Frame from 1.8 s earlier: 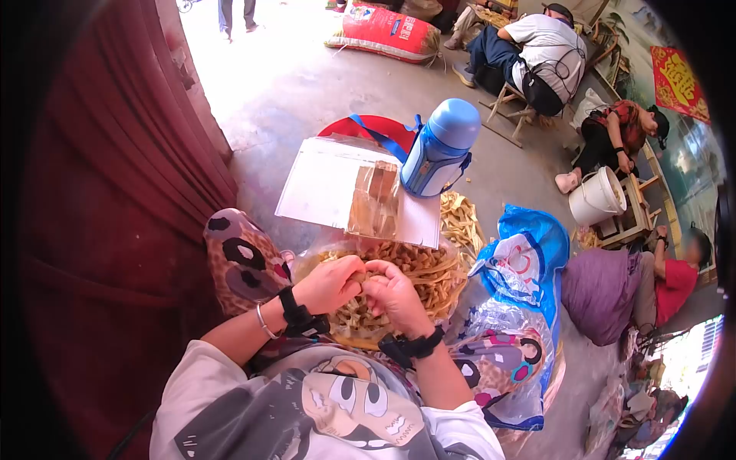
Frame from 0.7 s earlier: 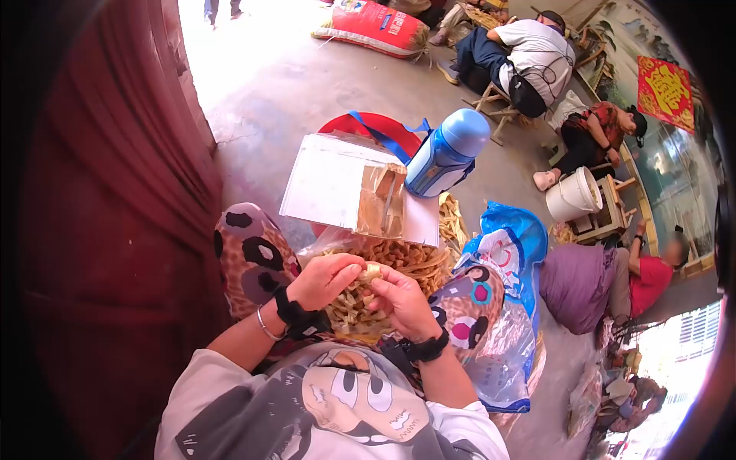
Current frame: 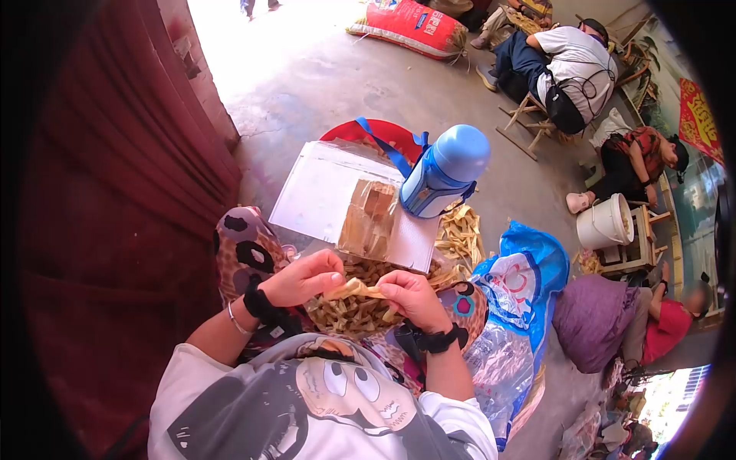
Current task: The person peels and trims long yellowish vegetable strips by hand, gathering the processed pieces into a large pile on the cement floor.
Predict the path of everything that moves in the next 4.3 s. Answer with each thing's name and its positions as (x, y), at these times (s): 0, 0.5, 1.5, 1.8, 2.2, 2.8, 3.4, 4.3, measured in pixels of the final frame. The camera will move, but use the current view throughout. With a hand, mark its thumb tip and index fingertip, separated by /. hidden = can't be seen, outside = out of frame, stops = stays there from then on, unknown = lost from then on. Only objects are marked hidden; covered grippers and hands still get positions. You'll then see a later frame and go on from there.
long yellowish strip: (355, 287) (363, 284) (343, 267) (346, 283) (366, 273) (356, 286) (357, 287) (357, 293)
left hand: (338, 276)/(342, 274) (342, 279)/(341, 277) (314, 252)/(323, 242) (346, 300)/(347, 311) (346, 291)/(346, 280) (351, 289)/(350, 280) (352, 305)/(352, 289) (334, 290)/(332, 294)
right hand: (382, 286)/(376, 287) (380, 286)/(375, 286) (365, 297)/(358, 289) (352, 298)/(342, 277) (367, 275)/(358, 272) (356, 290)/(357, 283) (361, 290)/(351, 286) (384, 287)/(381, 293)

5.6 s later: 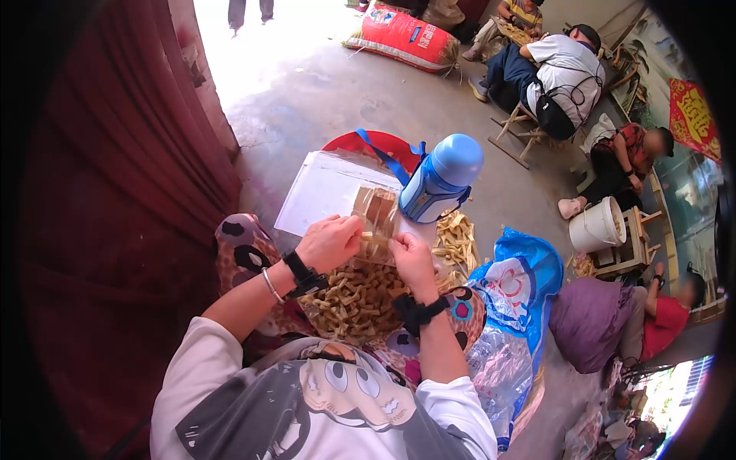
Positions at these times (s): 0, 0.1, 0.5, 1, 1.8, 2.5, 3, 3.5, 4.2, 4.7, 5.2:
long yellowish strip: (377, 238) (378, 239) (360, 276) (352, 286) (353, 288) (356, 294) (353, 301) (355, 295) (406, 250) (354, 290) (349, 299)
left hand: (355, 239)/(354, 233) (347, 240)/(345, 236) (341, 266)/(347, 256) (337, 288)/(344, 285) (346, 287)/(344, 279) (340, 292)/(331, 300) (347, 292)/(345, 298) (341, 290)/(339, 289) (344, 250)/(346, 245) (341, 286)/(346, 287) (343, 298)/(362, 284)
right hand: (391, 240)/(391, 246) (404, 237)/(406, 240) (367, 297)/(361, 291) (349, 294)/(346, 284) (357, 297)/(351, 283) (378, 295)/(371, 296) (365, 303)/(358, 301) (373, 294)/(368, 293) (399, 252)/(397, 251) (345, 296)/(342, 307) (356, 309)/(347, 291)

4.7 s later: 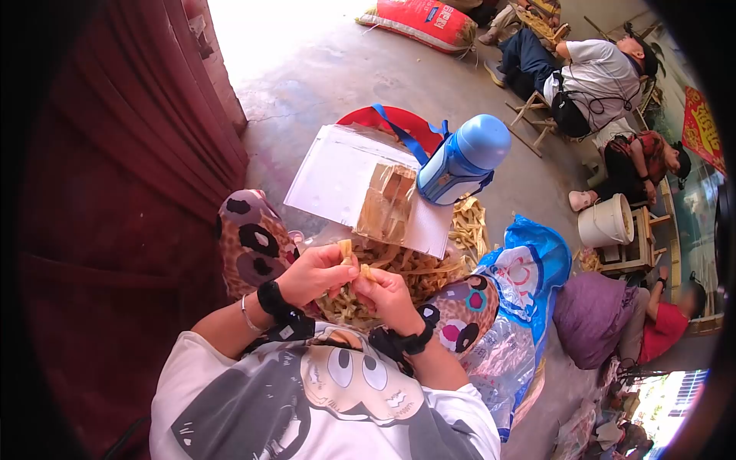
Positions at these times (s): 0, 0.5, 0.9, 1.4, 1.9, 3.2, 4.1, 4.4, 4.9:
long yellowish strip: (368, 273) (362, 282) (368, 269) (365, 281) (380, 281) (366, 280) (361, 300) (367, 297) (394, 218)
left hand: (355, 268)/(359, 269) (355, 280)/(376, 267) (333, 274)/(337, 263) (361, 307)/(356, 322) (367, 298)/(365, 286) (360, 290)/(356, 283) (361, 286)/(363, 293) (355, 294)/(353, 296) (373, 216)/(378, 209)
right hand: (358, 279)/(354, 291) (369, 293)/(360, 273) (389, 285)/(375, 278) (372, 291)/(364, 267) (387, 275)/(376, 276) (372, 283)/(360, 279) (376, 296)/(373, 295) (383, 297)/(380, 294) (409, 219)/(408, 222)

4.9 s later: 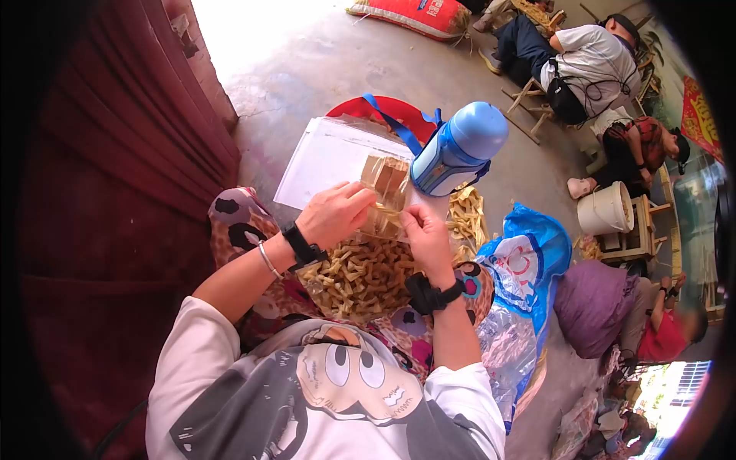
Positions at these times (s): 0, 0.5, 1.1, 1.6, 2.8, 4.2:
long yellowish strip: (388, 212) (380, 259) (373, 262) (371, 280) (373, 275) (388, 220)
left hand: (365, 210)/(370, 203) (355, 251)/(367, 241) (359, 276)/(367, 267) (365, 285)/(366, 275) (356, 270)/(352, 283) (357, 218)/(365, 210)
right hand: (403, 212)/(402, 215) (383, 270)/(376, 268) (376, 274)/(366, 268) (369, 276)/(366, 268) (392, 276)/(387, 271) (410, 232)/(408, 228)

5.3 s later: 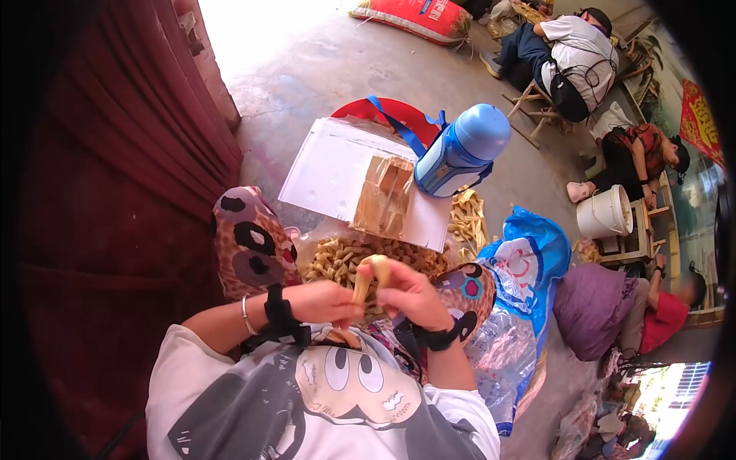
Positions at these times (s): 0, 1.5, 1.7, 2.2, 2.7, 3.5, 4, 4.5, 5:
long yellowish strip: (370, 273) (367, 288) (372, 276) (381, 291) (373, 299) (401, 215) (390, 249) (388, 262) (378, 278)
left hand: (358, 312)/(352, 318) (363, 289)/(363, 278) (368, 290)/(360, 285) (363, 294)/(352, 304) (366, 292)/(364, 293) (360, 214)/(370, 205) (344, 234)/(353, 221) (375, 280)/(381, 269) (366, 284)/(370, 274)
right hand: (380, 290)/(368, 268) (378, 291)/(365, 287) (378, 281)/(367, 280) (398, 273)/(399, 273) (379, 284)/(381, 283) (416, 225)/(420, 225) (408, 283)/(398, 275) (386, 271)/(377, 268) (376, 281)/(375, 265)

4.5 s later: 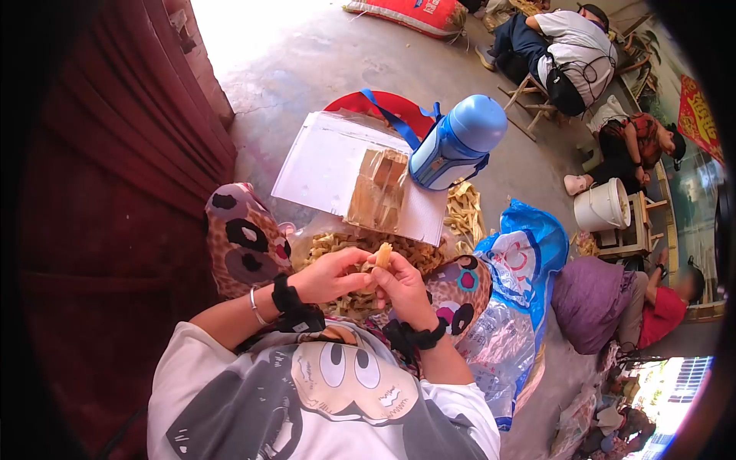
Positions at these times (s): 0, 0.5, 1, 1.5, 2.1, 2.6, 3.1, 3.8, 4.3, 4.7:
long yellowish strip: (382, 256) (372, 273) (368, 267) (375, 285) (368, 285) (383, 273) (387, 214) (395, 249) (364, 264) (390, 254)
left hand: (369, 275)/(374, 263) (361, 280)/(364, 269) (359, 278)/(353, 271) (358, 290)/(349, 298) (361, 279)/(358, 282) (366, 260)/(369, 262) (358, 217)/(365, 206) (348, 238)/(357, 237) (350, 257)/(362, 248) (342, 265)/(354, 250)
right hand: (380, 265)/(370, 263) (370, 276)/(369, 260) (374, 275)/(363, 262) (389, 261)/(390, 263) (372, 266)/(374, 264) (395, 249)/(397, 248) (402, 229)/(406, 220) (405, 256)/(399, 250) (370, 276)/(361, 274) (381, 263)/(374, 259)

